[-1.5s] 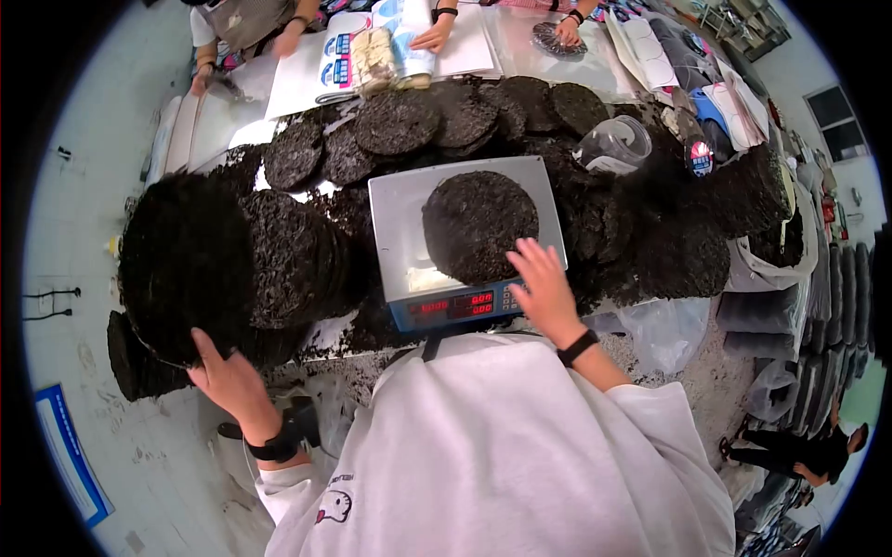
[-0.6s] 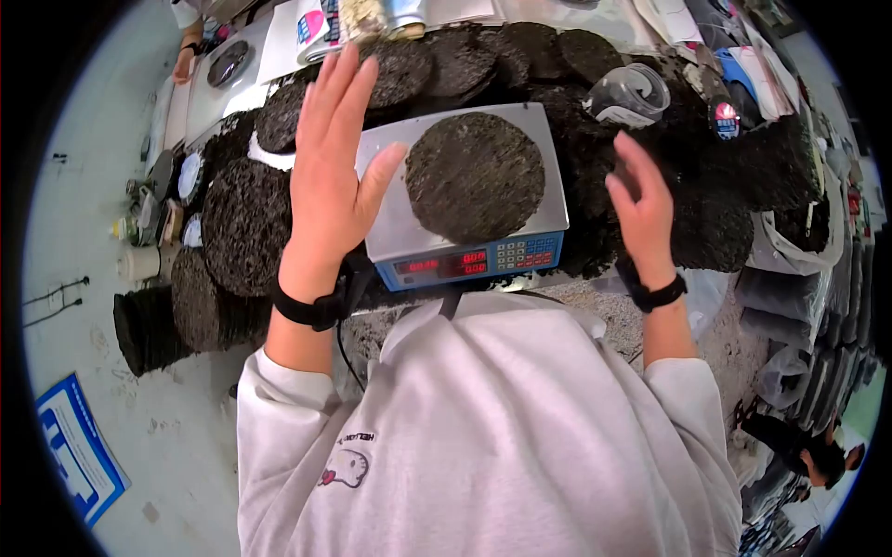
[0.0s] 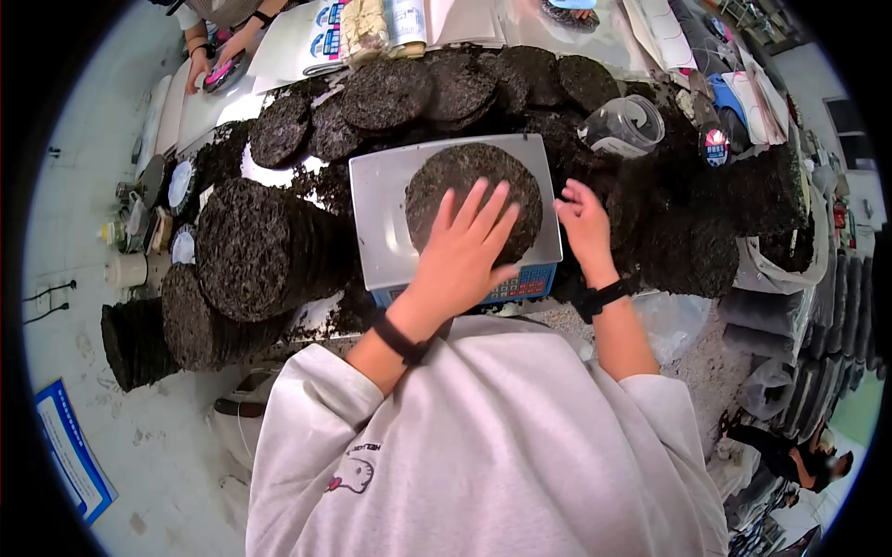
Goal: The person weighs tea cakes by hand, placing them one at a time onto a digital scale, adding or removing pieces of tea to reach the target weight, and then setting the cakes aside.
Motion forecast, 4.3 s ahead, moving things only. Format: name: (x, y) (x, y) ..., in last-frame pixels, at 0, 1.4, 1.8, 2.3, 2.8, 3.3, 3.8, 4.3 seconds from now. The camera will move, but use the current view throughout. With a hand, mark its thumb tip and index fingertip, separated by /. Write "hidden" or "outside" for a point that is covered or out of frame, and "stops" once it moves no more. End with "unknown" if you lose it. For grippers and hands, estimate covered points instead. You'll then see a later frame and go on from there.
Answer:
dark round tea cake: (694, 255) (694, 255) (703, 252) (613, 190) (491, 221) (496, 222) (444, 191) (430, 199)
dark round tea cake: (251, 248) (251, 248) (251, 248) (220, 234) (243, 253) (243, 253) (243, 253) (231, 255)
left hand: (508, 256)/(517, 202) (260, 278)/(257, 236) (260, 274)/(252, 234) (227, 289)/(215, 245) (333, 306)/(319, 249) (477, 279)/(491, 238) (409, 232)/(396, 223) (264, 305)/(238, 263)
right hand: (555, 199)/(567, 180) (688, 267)/(716, 250) (737, 275)/(748, 265) (649, 255)/(654, 223) (529, 235)/(526, 217) (523, 200)/(524, 201) (679, 127)/(680, 123) (544, 174)/(542, 172)

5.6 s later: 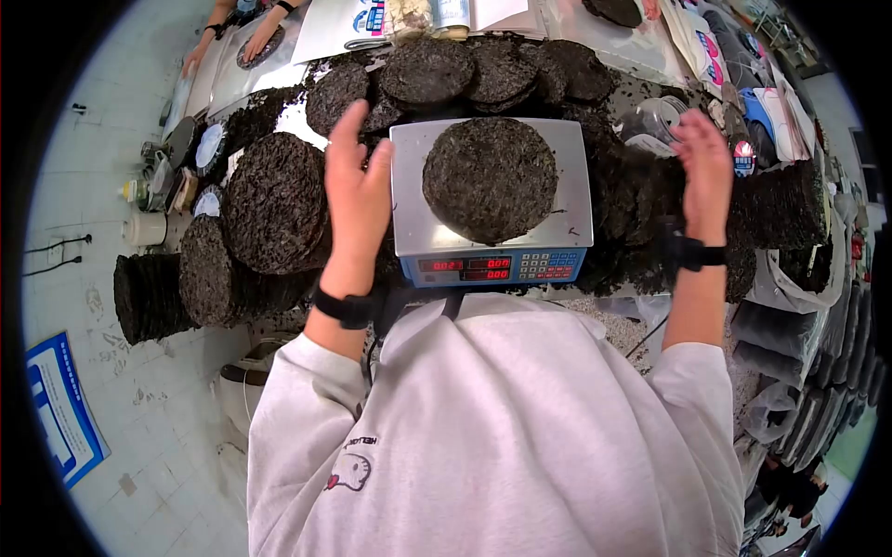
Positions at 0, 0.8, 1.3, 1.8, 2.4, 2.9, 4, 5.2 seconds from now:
dark round tea cake: (489, 180) (595, 44) (609, 70) stops
dark round tea cake: (716, 258) (716, 258) (716, 258) (766, 259) (536, 173) (534, 168) (496, 130) hidden
dark round tea cake: (276, 203) (276, 203) (276, 203) (276, 203) (276, 203) (276, 203) (276, 203) (420, 142)
left hand: (388, 143)/(366, 105) (314, 242)/(291, 191) (309, 237)/(293, 202) (315, 234)/(286, 197) (293, 236)/(275, 200) (415, 190)/(398, 143) (476, 169)/(485, 135) (352, 186)/(353, 171)
right hand: (686, 124)/(683, 112) (617, 73)/(614, 71) (713, 258)/(740, 245) (774, 292)/(778, 284) (567, 238)/(569, 206) (614, 208)/(611, 191) (685, 102)/(684, 99) (529, 147)/(530, 113)

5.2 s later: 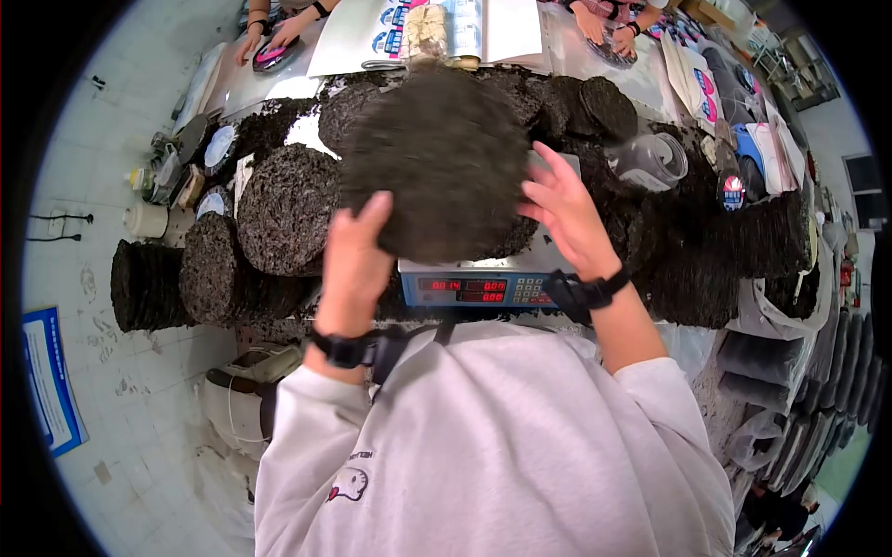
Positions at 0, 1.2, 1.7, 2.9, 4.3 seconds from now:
dark round tea cake: (435, 164) (477, 210) (471, 209) (490, 205) (610, 108)
left hand: (371, 198)/(371, 185) (456, 258)/(478, 205) (443, 238)/(475, 200) (450, 235)/(459, 199) (304, 243)/(308, 199)
right hand: (534, 176)/(536, 145) (594, 240)/(596, 227) (639, 229)/(643, 228) (559, 180)/(567, 171) (699, 300)/(715, 288)

